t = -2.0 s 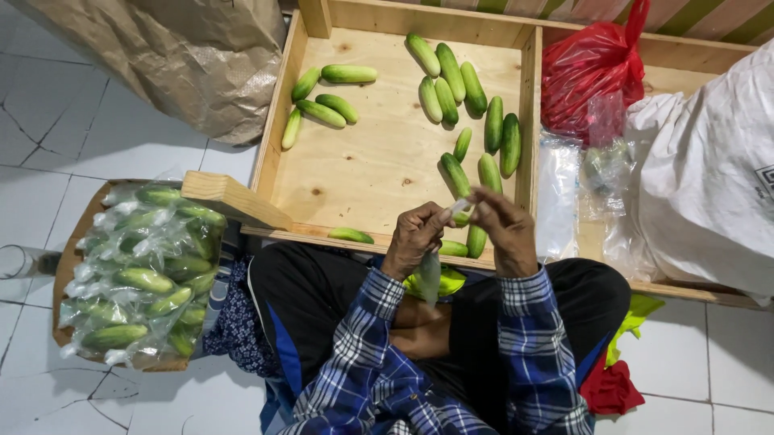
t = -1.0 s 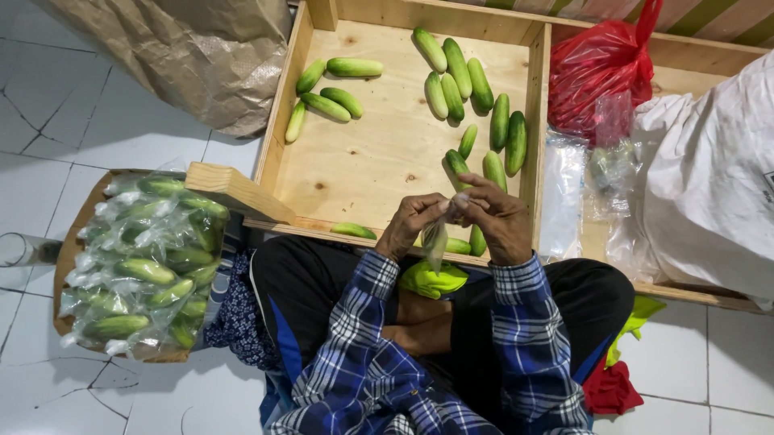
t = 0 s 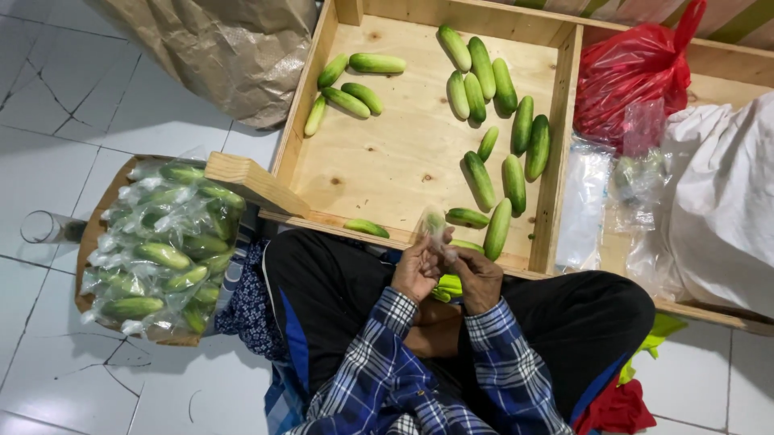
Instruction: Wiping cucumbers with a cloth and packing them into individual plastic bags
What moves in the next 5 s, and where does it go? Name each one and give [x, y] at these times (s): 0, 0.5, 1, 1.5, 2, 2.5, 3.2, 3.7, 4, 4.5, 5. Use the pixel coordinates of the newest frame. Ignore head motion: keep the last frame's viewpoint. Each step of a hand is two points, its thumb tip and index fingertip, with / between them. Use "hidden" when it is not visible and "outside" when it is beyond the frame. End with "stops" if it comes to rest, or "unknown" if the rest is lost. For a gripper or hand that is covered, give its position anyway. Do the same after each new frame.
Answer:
cucumber in a clear plastic bag: [432, 227] [418, 221] [458, 230] [431, 231] [431, 236] [433, 238] [432, 239] [429, 237] [429, 236] [433, 239] [435, 239]
left hand: [431, 233]/[441, 237] [435, 229]/[441, 227] [440, 244]/[430, 230] [418, 219]/[423, 217] [424, 220]/[425, 212] [425, 227]/[421, 220] [421, 225]/[415, 219] [421, 226]/[417, 220] [421, 225]/[417, 221] [427, 226]/[421, 221] [426, 228]/[425, 221]
right hand: [449, 254]/[450, 248] [443, 257]/[445, 252] [444, 245]/[438, 239] [433, 214]/[431, 211] [429, 213]/[429, 208] [428, 219]/[432, 212] [424, 231]/[425, 217] [425, 230]/[426, 220] [426, 228]/[425, 221] [430, 227]/[430, 222] [430, 228]/[433, 221]

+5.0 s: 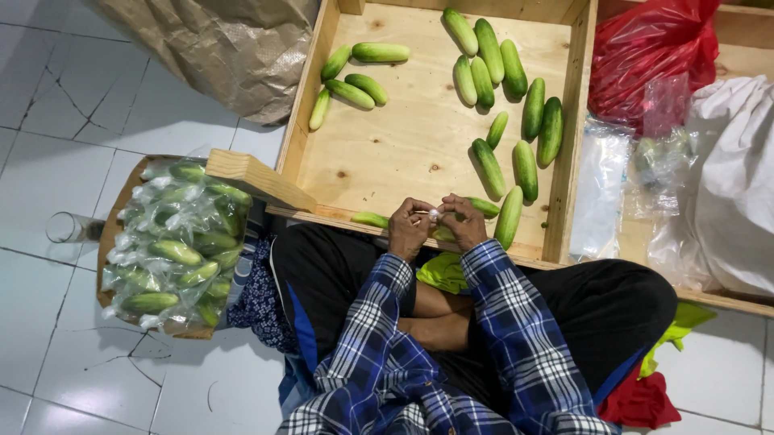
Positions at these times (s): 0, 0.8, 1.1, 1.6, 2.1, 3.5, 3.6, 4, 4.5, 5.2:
cucumber in a clear plastic bag: [441, 228] [442, 230] [443, 229] [442, 228] [445, 230] [444, 229] [443, 228] [442, 229] [437, 227] [314, 239]
left hand: [431, 217]/[430, 210] [431, 216]/[433, 211] [434, 212]/[435, 207] [430, 210]/[434, 208] [432, 215]/[432, 210] [433, 216]/[432, 218] [431, 215]/[430, 217] [433, 216]/[430, 218] [430, 213]/[424, 218] [271, 232]/[271, 232]
right hand: [436, 217]/[439, 211] [439, 216]/[440, 212] [440, 214]/[440, 208] [434, 217]/[437, 211] [435, 217]/[436, 215] [432, 210]/[435, 217] [432, 210]/[435, 208] [435, 210]/[435, 208] [436, 213]/[430, 201] [344, 240]/[343, 212]

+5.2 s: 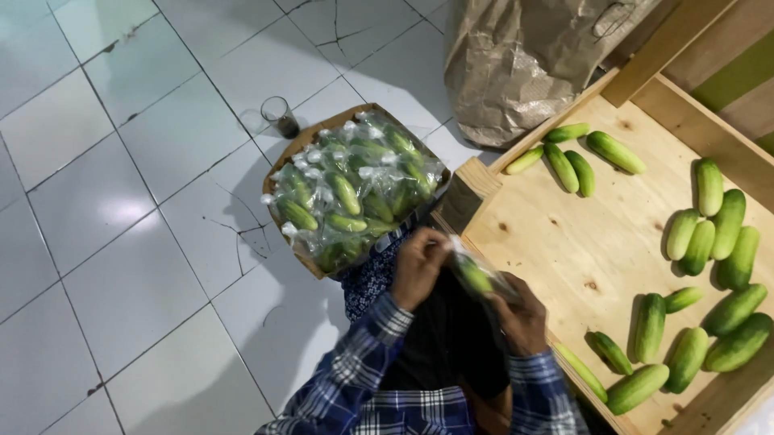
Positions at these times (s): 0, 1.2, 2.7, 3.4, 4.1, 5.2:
cucumber in a clear plastic bag: [475, 277] [386, 154] [418, 164] stops
small green cucumber: [610, 353] [610, 353] [610, 353] [610, 353] [609, 349] [617, 329]
left hand: [449, 244]/[446, 243] [358, 134]/[350, 134] [454, 235]/[460, 226] [600, 345]/[611, 339] [592, 354]/[629, 346] [618, 343]/[615, 324]
right hand: [489, 292]/[505, 269] [393, 195]/[404, 163] [467, 267]/[473, 255] [585, 354]/[600, 338] [592, 354]/[607, 341] [592, 379]/[603, 377]

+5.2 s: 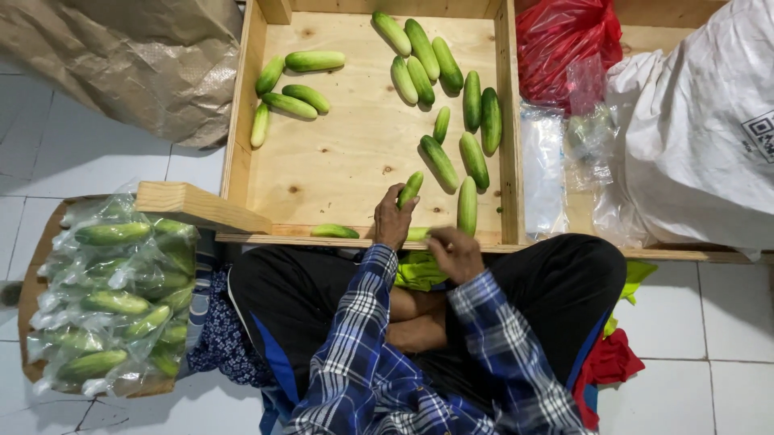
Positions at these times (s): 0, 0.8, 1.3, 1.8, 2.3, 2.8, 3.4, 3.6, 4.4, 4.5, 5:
small green cucumber: [410, 190] [397, 193] [435, 237] [423, 228] [427, 228] [416, 228] [422, 235] [431, 257] [424, 242] [431, 266] [429, 262]
neon yellow-green wiping cloth: [418, 271] [422, 264] [440, 227] [414, 249] [413, 250] [408, 261] [427, 248] [448, 226] [436, 267] [459, 245] [488, 237]
left hand: [418, 198]/[408, 187] [391, 191]/[386, 176] [424, 233]/[426, 205] [401, 222]/[412, 202] [404, 229]/[422, 216] [394, 227]/[417, 218] [415, 236]/[418, 221] [421, 228]/[426, 220] [413, 237]/[420, 229] [432, 250]/[434, 233] [433, 242]/[435, 228]
right hand: [423, 239]/[428, 230] [428, 269]/[432, 246] [454, 236]/[455, 216] [434, 263]/[430, 242] [431, 266]/[423, 246] [422, 280]/[421, 259] [447, 263]/[448, 244] [459, 229]/[463, 209] [441, 280]/[443, 261] [455, 257]/[458, 237] [460, 252]/[461, 229]

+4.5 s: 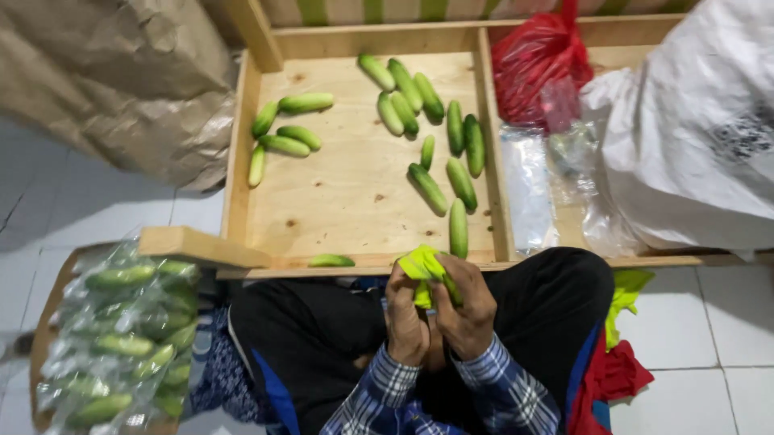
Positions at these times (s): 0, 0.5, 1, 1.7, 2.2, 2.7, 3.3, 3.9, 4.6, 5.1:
small green cucumber: [422, 288] [420, 284] [397, 263] [423, 247] [450, 226] [503, 208] [510, 216] [511, 220] [434, 217] [404, 218]
neon yellow-green wiping cloth: [423, 267] [424, 258] [419, 290] stops
small clear plastic bag: hidden hidden hidden hidden [557, 165] [557, 165] [558, 153] [574, 139] [465, 182] [409, 207]
left hand: [420, 273]/[422, 256] [420, 265]/[421, 251] [385, 243]/[394, 245] [424, 235]/[423, 228] [456, 225]/[453, 224] [515, 214]/[506, 206] [517, 222]/[510, 211] [517, 228]/[510, 214] [402, 185]/[439, 182] [386, 213]/[393, 209]
right hand: [439, 278]/[440, 259] [443, 273]/[442, 251] [420, 297]/[418, 280] [505, 223]/[504, 214] [523, 199]/[526, 193] [521, 186]/[530, 167] [536, 170]/[537, 164] [573, 150]/[581, 134] [443, 209]/[435, 198] [395, 249]/[382, 240]

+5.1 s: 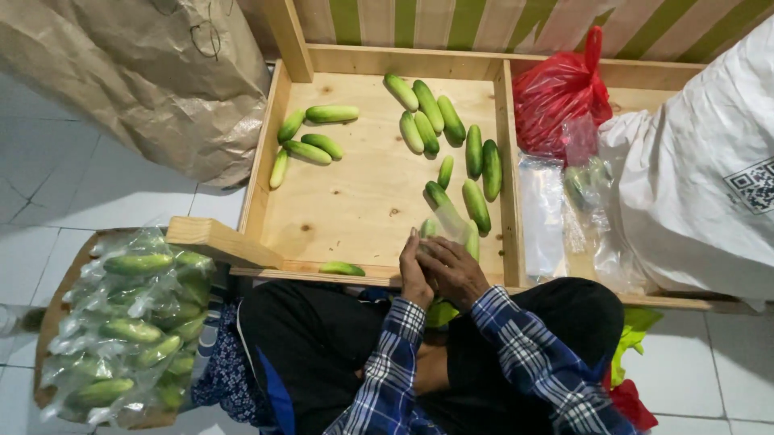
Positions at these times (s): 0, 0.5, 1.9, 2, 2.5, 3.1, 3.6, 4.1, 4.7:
small green cucumber: [429, 236] [426, 239] [440, 238] [443, 239] [446, 261] [454, 257] [458, 256] [469, 257] [475, 263]
small clear plastic bag: [445, 225] [414, 227] [390, 238] [384, 247] [407, 254] [413, 229] [407, 226] [426, 235] [409, 242]
left hand: [414, 229]/[419, 226] [415, 231]/[421, 224] [390, 239]/[394, 249] [385, 238]/[388, 252] [395, 232]/[390, 251] [432, 242]/[421, 233] [418, 239]/[419, 232] [415, 249]/[416, 236] [413, 245]/[412, 241]
right hand: [423, 265]/[411, 254] [423, 262]/[431, 245] [453, 235]/[449, 230] [462, 229]/[454, 229] [413, 280]/[418, 248] [432, 246]/[434, 246] [436, 246]/[435, 245] [452, 244]/[450, 246] [481, 258]/[478, 238]

